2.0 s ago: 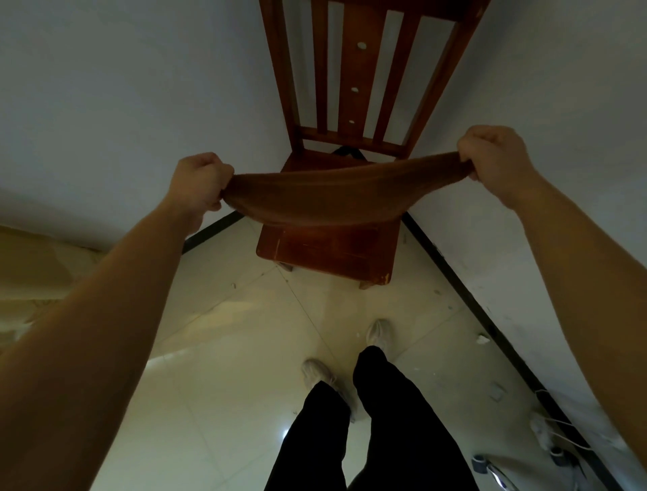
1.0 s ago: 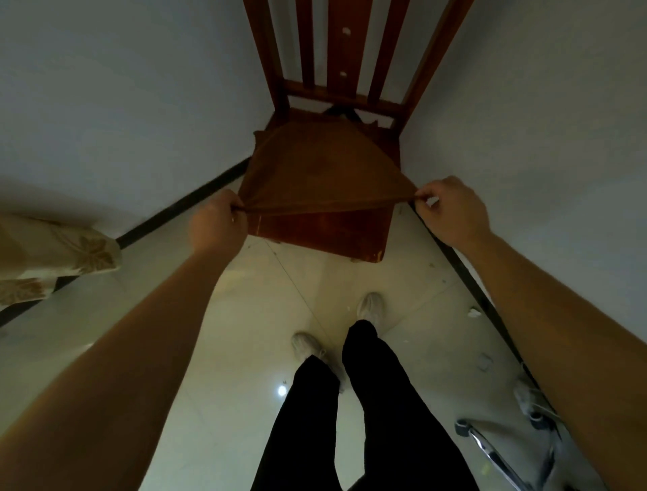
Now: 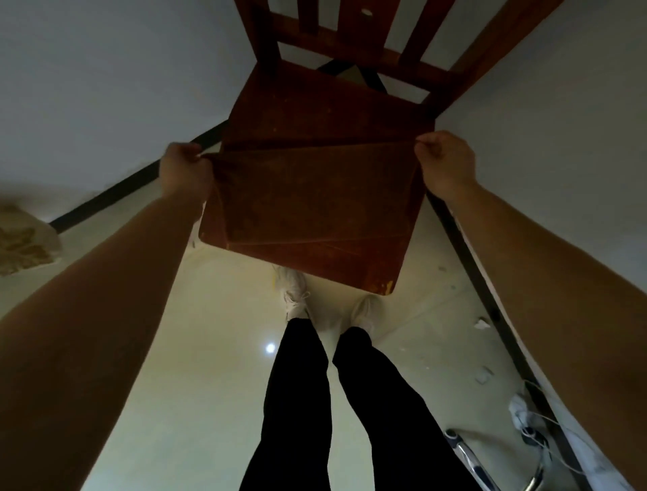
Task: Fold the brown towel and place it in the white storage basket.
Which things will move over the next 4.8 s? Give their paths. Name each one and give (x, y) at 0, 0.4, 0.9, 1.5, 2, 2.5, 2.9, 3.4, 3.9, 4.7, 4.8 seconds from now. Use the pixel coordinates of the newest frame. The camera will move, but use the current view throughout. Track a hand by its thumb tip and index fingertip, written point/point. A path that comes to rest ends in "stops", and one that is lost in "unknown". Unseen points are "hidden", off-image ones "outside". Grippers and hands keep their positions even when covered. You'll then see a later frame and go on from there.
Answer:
brown towel: (317, 194) (315, 179) (323, 180) (329, 183) (313, 178) (274, 184) (274, 189) (268, 193) (277, 198) outside outside
left hand: (202, 168)/(198, 150) (217, 142)/(206, 126) (306, 219)/(319, 138) (325, 232)/(326, 145) (258, 203)/(240, 171) (168, 194)/(181, 192) (242, 177)/(237, 166) (222, 165)/(215, 158) (255, 202)/(235, 211) outside unknown
right hand: (420, 143)/(416, 139) (408, 125)/(420, 133) (373, 181)/(391, 188) (384, 175)/(400, 178) (347, 145)/(362, 128) (227, 221)/(239, 192) (313, 189)/(313, 179) (301, 202)/(304, 187) (308, 189)/(320, 177) (75, 370)/outside unknown

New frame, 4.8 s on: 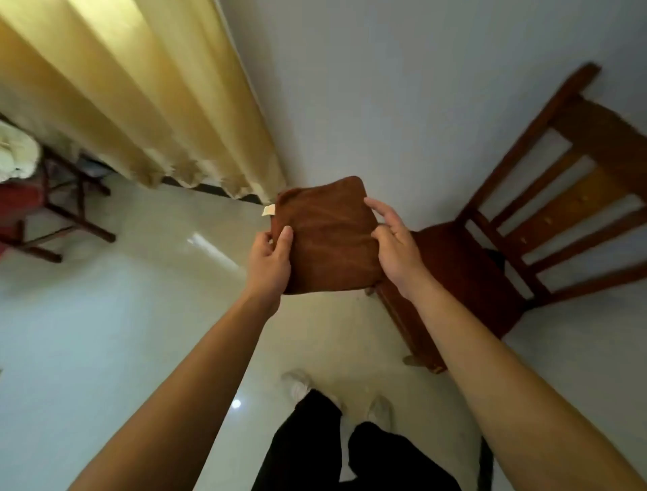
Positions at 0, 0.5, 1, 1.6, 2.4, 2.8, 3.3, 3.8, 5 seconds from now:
brown towel: (328, 238) outside hidden hidden hidden hidden hidden hidden hidden
right hand: (376, 230)/(361, 203) outside unknown

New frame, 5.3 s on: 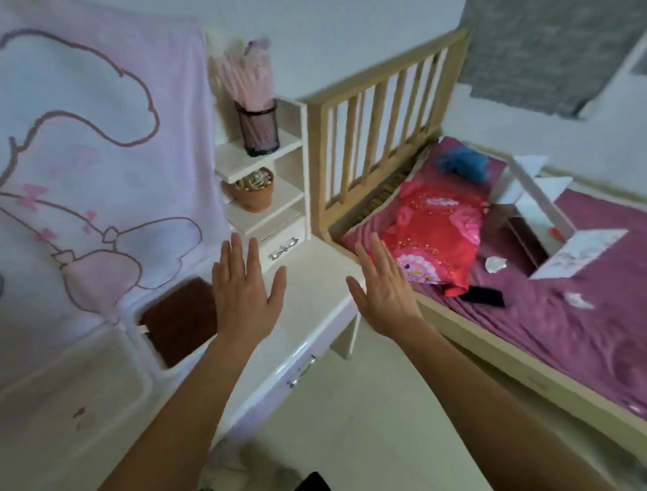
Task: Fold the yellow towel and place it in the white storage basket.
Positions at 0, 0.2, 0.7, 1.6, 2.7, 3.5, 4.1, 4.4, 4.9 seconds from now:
left hand: (282, 270)/(255, 245) (485, 319)/(445, 272) outside unknown
right hand: (352, 276)/(361, 243) (583, 363)/(607, 318) outside unknown

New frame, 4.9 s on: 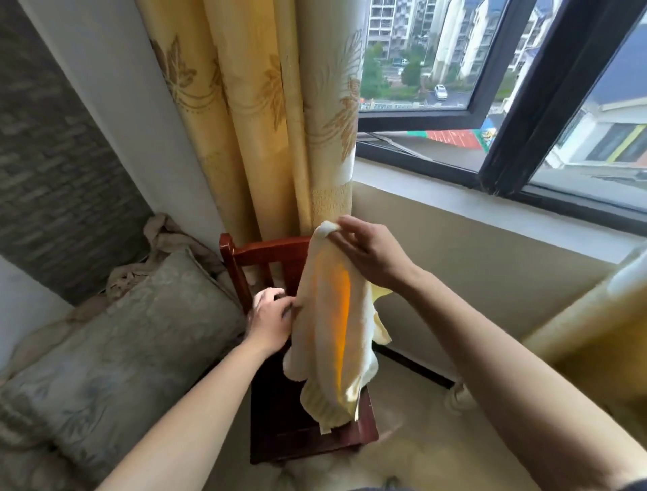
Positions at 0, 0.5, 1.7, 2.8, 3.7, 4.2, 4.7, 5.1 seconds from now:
yellow striped towel: (334, 324) (314, 308) (327, 318) (321, 386) (320, 378) (303, 378) (306, 369) (310, 365)
left hand: (296, 306)/(296, 296) (240, 214)/(240, 215) (233, 291)/(233, 293) (292, 417)/(293, 400) (254, 400)/(258, 392) (260, 368)/(269, 364) (256, 352)/(266, 346) (265, 335)/(260, 334)
right hand: (331, 232)/(335, 241) (380, 286)/(398, 275) (436, 264)/(445, 271) (368, 379)/(359, 370) (356, 350)/(355, 342) (302, 356)/(306, 360) (328, 343)/(337, 349) (321, 339)/(330, 346)

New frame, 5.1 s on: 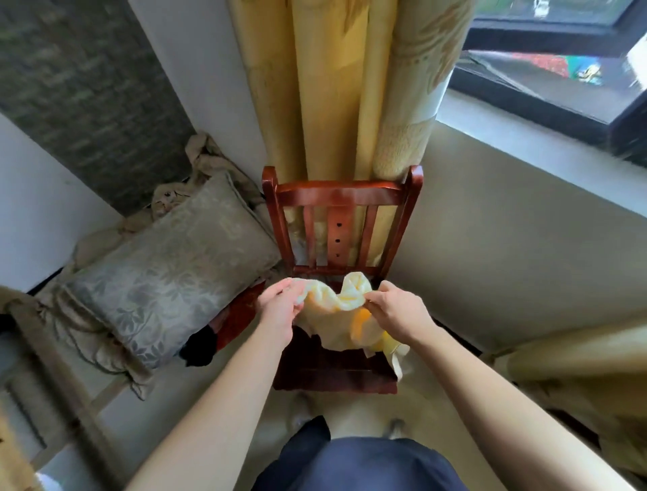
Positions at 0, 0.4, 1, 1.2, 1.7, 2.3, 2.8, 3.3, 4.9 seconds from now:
yellow striped towel: (342, 314) (357, 310) (366, 353) (346, 389) outside (362, 432) (364, 427) (368, 408) (415, 392)
left hand: (304, 284)/(298, 282) (218, 294)/(201, 285) (126, 326)/(116, 322) (75, 337)/(48, 311) outside/(364, 411) (297, 303)/(309, 289) (245, 257)/(257, 251) (275, 278)/(249, 257) (197, 217)/(209, 246)
right hand: (363, 300)/(371, 307) (505, 301)/(501, 290) (559, 294)/(555, 274) (558, 315)/(551, 302) (481, 408)/(460, 369) (502, 356)/(479, 334) (478, 379)/(453, 332) (520, 322)/(506, 305) outside

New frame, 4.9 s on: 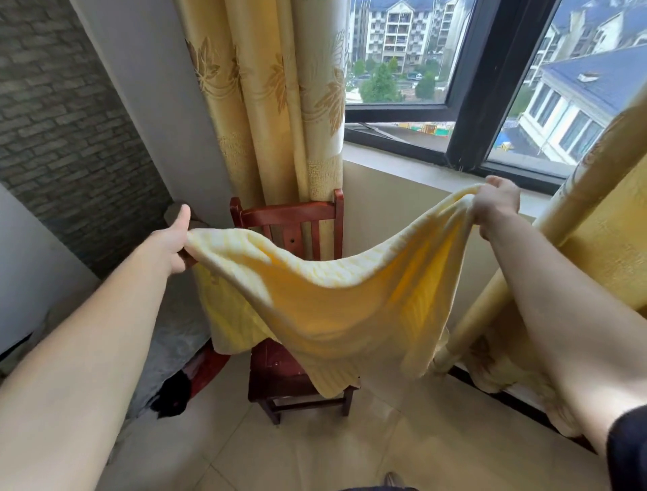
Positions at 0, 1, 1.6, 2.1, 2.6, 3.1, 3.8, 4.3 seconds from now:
yellow striped towel: (334, 304) (324, 341) (297, 347) (291, 348) (316, 335) (300, 346) (342, 324) (323, 320)
left hand: (187, 202)/(192, 237) (261, 275)/(243, 256) (246, 276)/(246, 263) (223, 266)/(247, 293) (302, 332)/(300, 329) (184, 256)/(180, 258) (266, 233)/(266, 235) (154, 246)/(153, 251)
right hand: (486, 193)/(485, 178) (373, 266)/(365, 267) (307, 293)/(306, 272) (303, 270)/(301, 279) (326, 262)/(329, 275) (391, 271)/(384, 251) (424, 219)/(420, 219) (475, 230)/(468, 215)

